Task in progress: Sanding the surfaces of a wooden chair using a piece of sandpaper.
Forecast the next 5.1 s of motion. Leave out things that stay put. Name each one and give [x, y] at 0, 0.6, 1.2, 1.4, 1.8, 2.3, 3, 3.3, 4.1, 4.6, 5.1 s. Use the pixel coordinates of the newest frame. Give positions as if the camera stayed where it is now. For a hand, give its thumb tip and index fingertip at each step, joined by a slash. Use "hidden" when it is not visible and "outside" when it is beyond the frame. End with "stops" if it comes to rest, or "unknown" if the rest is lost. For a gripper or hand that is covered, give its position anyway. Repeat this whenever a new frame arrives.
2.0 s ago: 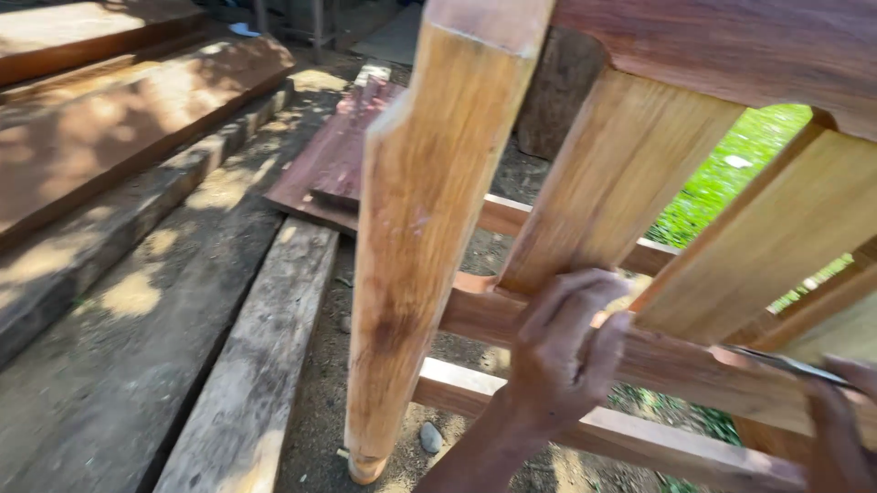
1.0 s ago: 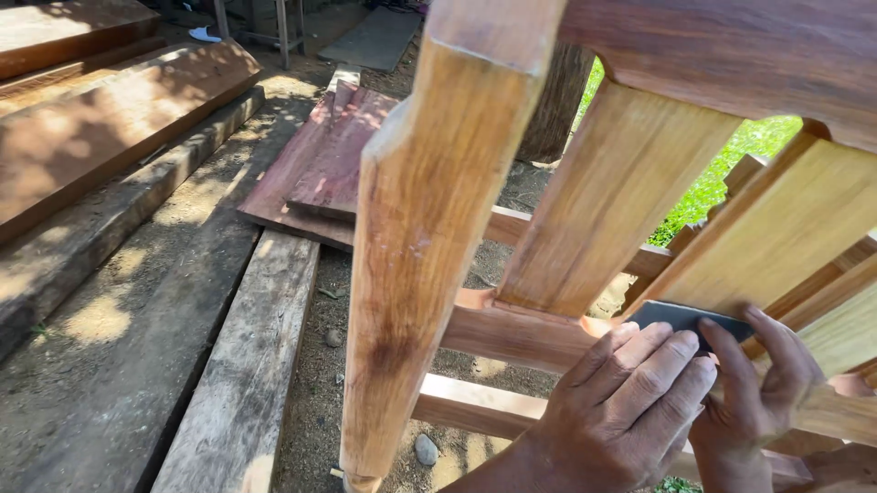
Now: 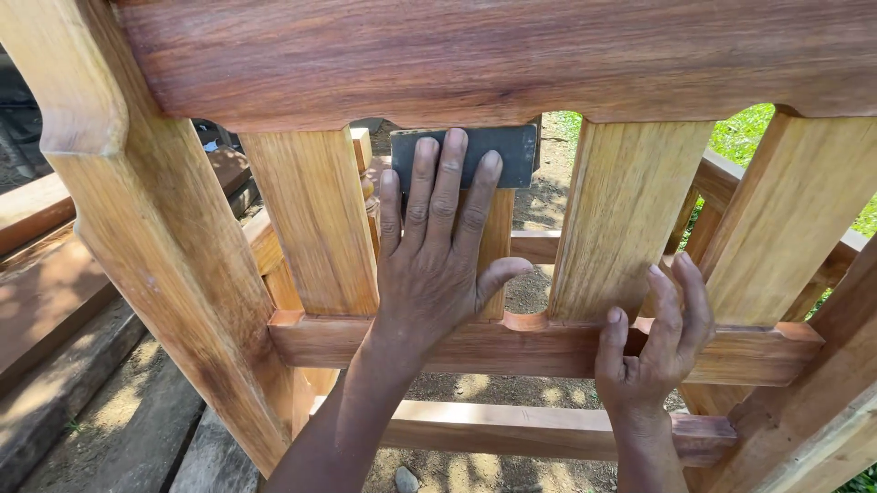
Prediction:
dark gray folded sandpaper: [463, 157] [459, 222] [449, 299] [458, 246] [448, 155] [444, 258] [455, 302] [460, 235] [469, 222] [454, 305] [454, 262]
left hand: [529, 276]/[492, 173] [520, 326]/[485, 231] [505, 393]/[473, 306] [515, 343]/[479, 254] [520, 256]/[472, 161] [499, 349]/[464, 268] [504, 393]/[476, 313] [518, 337]/[485, 252] [522, 333]/[490, 243] [500, 397]/[475, 316] [506, 331]/[481, 270]
right hand: [621, 308]/[650, 275] [611, 311]/[658, 273] [607, 309]/[657, 269] [607, 308]/[654, 267] [606, 308]/[657, 265] [605, 309]/[658, 263] [612, 316]/[665, 270] [618, 314]/[669, 275] [627, 317]/[682, 273] [621, 317]/[678, 272] [616, 317]/[668, 271]

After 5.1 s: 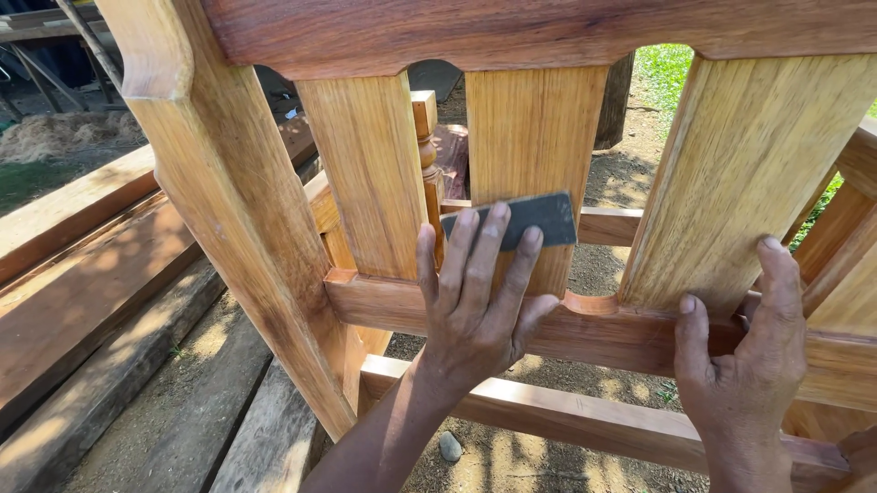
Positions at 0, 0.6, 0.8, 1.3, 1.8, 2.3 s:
dark gray folded sandpaper: [508, 225] [511, 264] [519, 274] [389, 269] [387, 264] [388, 260]
left hand: [561, 303]/[537, 235] [532, 290]/[550, 273] [538, 293]/[563, 260] [404, 271]/[422, 259] [403, 271]/[417, 246] [436, 286]/[420, 264]
right hand: [694, 300]/[771, 248] [696, 297]/[777, 246] [696, 298]/[777, 244] [695, 290]/[771, 248] [707, 290]/[787, 247] [715, 293]/[792, 251]

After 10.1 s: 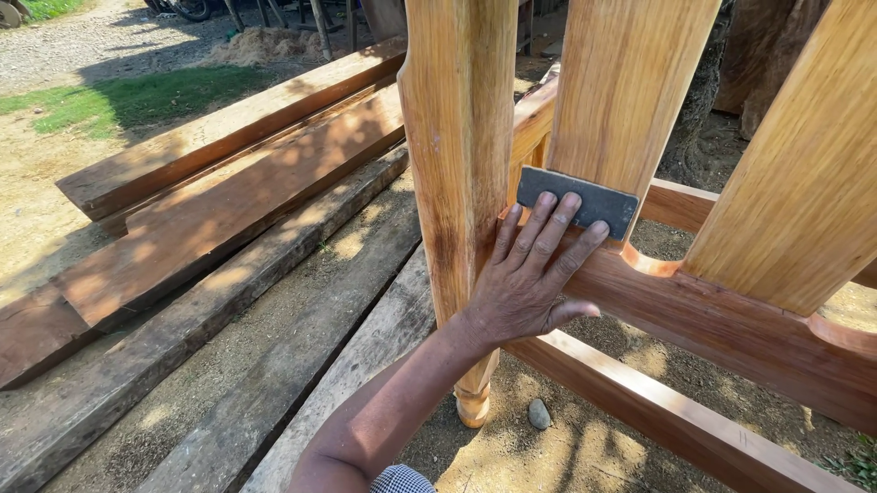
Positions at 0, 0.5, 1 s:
dark gray folded sandpaper: [577, 203] [628, 55] [657, 19]
left hand: [599, 318]/[600, 233] [661, 210]/[656, 113] [697, 188]/[697, 70]

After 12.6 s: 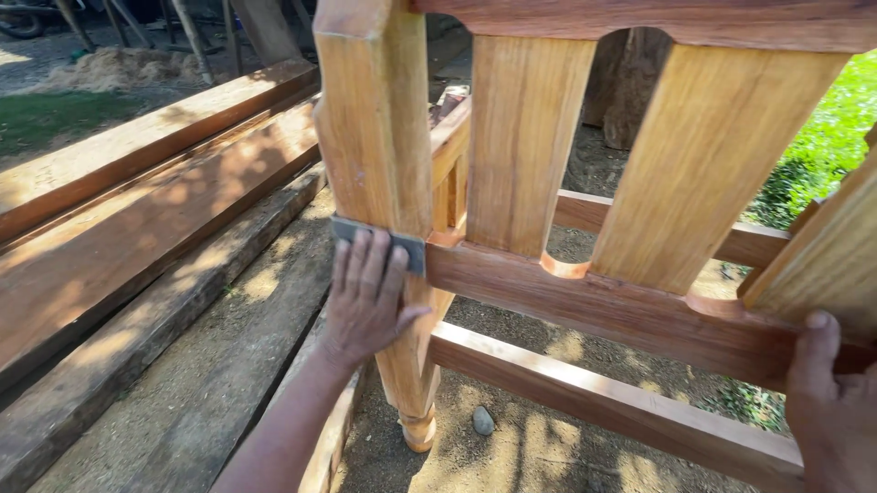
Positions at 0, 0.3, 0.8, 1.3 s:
dark gray folded sandpaper: [378, 245] [376, 118] [574, 247] [701, 150]
left hand: [429, 310]/[398, 249] [408, 162]/[377, 101] [556, 268]/[590, 241] [663, 176]/[742, 159]
right hand: [818, 344]/[838, 336] [823, 314]/outside [832, 315]/outside [833, 315]/outside

